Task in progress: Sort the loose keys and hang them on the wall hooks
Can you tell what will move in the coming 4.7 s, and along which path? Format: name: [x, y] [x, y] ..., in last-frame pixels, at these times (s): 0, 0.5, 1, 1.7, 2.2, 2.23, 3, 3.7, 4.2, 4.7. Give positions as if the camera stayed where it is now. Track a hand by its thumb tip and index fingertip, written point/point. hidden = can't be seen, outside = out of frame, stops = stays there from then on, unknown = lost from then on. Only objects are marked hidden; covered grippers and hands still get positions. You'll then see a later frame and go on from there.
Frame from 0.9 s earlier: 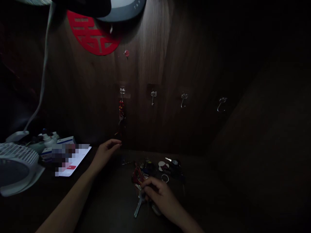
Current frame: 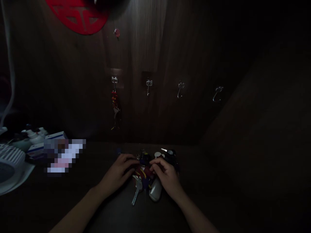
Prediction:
silver key on red cord loop: [139, 181] [139, 182] [136, 181] [134, 181] [135, 180] [135, 179] [137, 174] [150, 165] [154, 163] [151, 162]
brown leather strap keychain: [138, 171] [137, 171] [135, 170] [134, 170] [132, 172] [132, 172] [129, 175] [124, 175] [117, 172] [114, 171]
left hand: [133, 169]/[141, 163] [133, 173]/[136, 173] [134, 167]/[135, 173] [133, 159]/[138, 165] [132, 169]/[136, 169] [132, 169]/[135, 170] [127, 176]/[128, 177] [112, 171]/[118, 173] [111, 164]/[121, 158] [144, 176]/[150, 163]
right hand: [153, 163]/[150, 165] [144, 177]/[140, 174] [144, 176]/[139, 173] [143, 174]/[141, 171] [140, 180]/[137, 178] [139, 180]/[136, 178] [141, 171]/[139, 173] [155, 161]/[157, 163] [160, 161]/[161, 162] [158, 160]/[159, 161]

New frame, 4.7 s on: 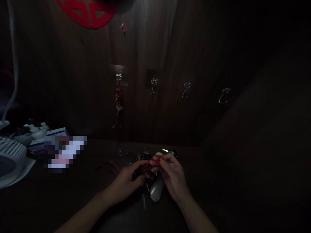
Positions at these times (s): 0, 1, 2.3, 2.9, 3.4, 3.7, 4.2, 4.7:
silver key on red cord loop: [154, 162] [146, 165] [117, 101] stops
blue-headed key on yellow cord loop: [145, 184] [145, 184] [145, 184] [145, 184] [145, 184] [145, 184] [140, 178] [141, 162]
left hand: [146, 177]/[153, 163] [145, 165]/[145, 173] [120, 102]/[121, 105] [118, 119]/[119, 121] [124, 141]/[125, 139] [134, 165]/[141, 161] [140, 169]/[136, 178] [139, 162]/[143, 151]
right hand: [161, 160]/[161, 162] [157, 160]/[153, 167] [154, 163]/[152, 171] [153, 164]/[151, 171] [156, 160]/[154, 168] [158, 159]/[156, 166] [157, 160]/[155, 168] [150, 165]/[151, 171]

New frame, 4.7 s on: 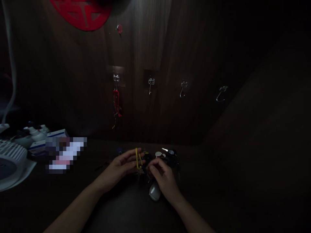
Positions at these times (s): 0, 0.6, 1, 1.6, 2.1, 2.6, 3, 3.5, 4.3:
blue-headed key on yellow cord loop: [139, 162] [144, 162] [146, 160] [142, 162] [124, 144] [118, 108] [116, 104] [115, 108] [115, 108]
left hand: [138, 162]/[141, 150] [143, 165]/[143, 148] [140, 163]/[142, 156] [141, 159]/[140, 161] [123, 131]/[124, 131] [117, 93]/[117, 95] [117, 88]/[116, 90] [116, 105]/[114, 106] [117, 143]/[116, 142]
right hand: [149, 165]/[150, 170] [142, 171]/[147, 163] [149, 162]/[149, 166] [145, 167]/[145, 170] [142, 174]/[140, 174] [140, 177]/[138, 177] [141, 179]/[138, 179] [141, 178]/[138, 181] [156, 158]/[153, 160]

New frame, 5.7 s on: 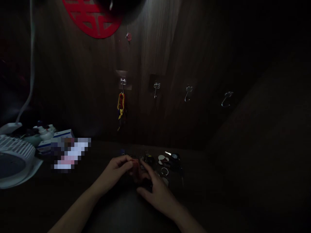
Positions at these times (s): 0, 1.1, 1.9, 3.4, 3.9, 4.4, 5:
brown leather strap keychain: [137, 170] [131, 154] [120, 121] [122, 100] [124, 102] stops
left hand: [135, 162]/[136, 170] [124, 150]/[125, 147] [125, 116]/[125, 118] [121, 96]/[120, 92] [126, 104]/[123, 96] [119, 126]/[117, 120] [132, 160]/[137, 156]
right hand: [140, 191]/[140, 161] [156, 167]/[152, 167] [150, 172]/[147, 171] [147, 176]/[144, 177] [149, 174]/[146, 176] [162, 161]/[160, 163] [165, 160]/[163, 160]

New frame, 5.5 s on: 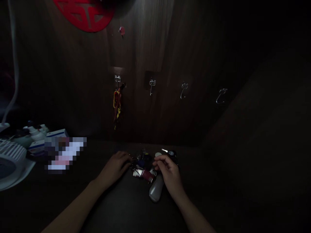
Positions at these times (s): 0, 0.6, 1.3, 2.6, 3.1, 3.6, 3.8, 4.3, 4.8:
key ring with dark red tag: [147, 175] [136, 169] [143, 169] [141, 164] [125, 122] [137, 109] [149, 106] [148, 112] [148, 112]
left hand: [130, 163]/[133, 163] [126, 149]/[125, 151] [144, 165]/[142, 169] [137, 163]/[139, 157] [119, 145]/[121, 145] [120, 147]/[122, 147] [121, 147]/[122, 148] [121, 147]/[122, 148] [123, 149]/[124, 150]
right hand: [157, 159]/[155, 160] [154, 161]/[152, 162] [148, 168]/[145, 169] [159, 147]/[159, 151] [130, 108]/[131, 111] [145, 94]/[145, 96] [152, 94]/[152, 97] [153, 106]/[153, 109] [158, 140]/[157, 142]

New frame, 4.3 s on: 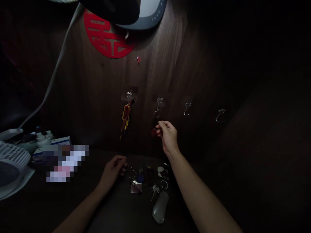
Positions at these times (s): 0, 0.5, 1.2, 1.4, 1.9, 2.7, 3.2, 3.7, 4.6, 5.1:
key ring with blue fob: [140, 179] [140, 179] [140, 178] [140, 178] [142, 179] [142, 175] [145, 173] [159, 150] [154, 122] [155, 121]
small key with pink square tag: [136, 188] [136, 188] [136, 188] [135, 186] [134, 183] hidden hidden [132, 182] stops
left hand: [126, 159]/[127, 160] [128, 161]/[128, 162] [133, 176]/[139, 172] [130, 174]/[135, 169] [133, 176]/[141, 171] [138, 174]/[139, 174] [137, 172]/[138, 178] [134, 166]/[135, 171] [134, 166]/[134, 173] [132, 165]/[133, 168]
right hand: [160, 122]/[160, 124] [163, 154]/[162, 156] [143, 180]/[139, 172] [143, 181]/[139, 174] [144, 181]/[140, 177] [145, 178]/[140, 176] [149, 172]/[147, 176] [162, 147]/[161, 151] [159, 120]/[159, 123] [154, 152]/[154, 155]

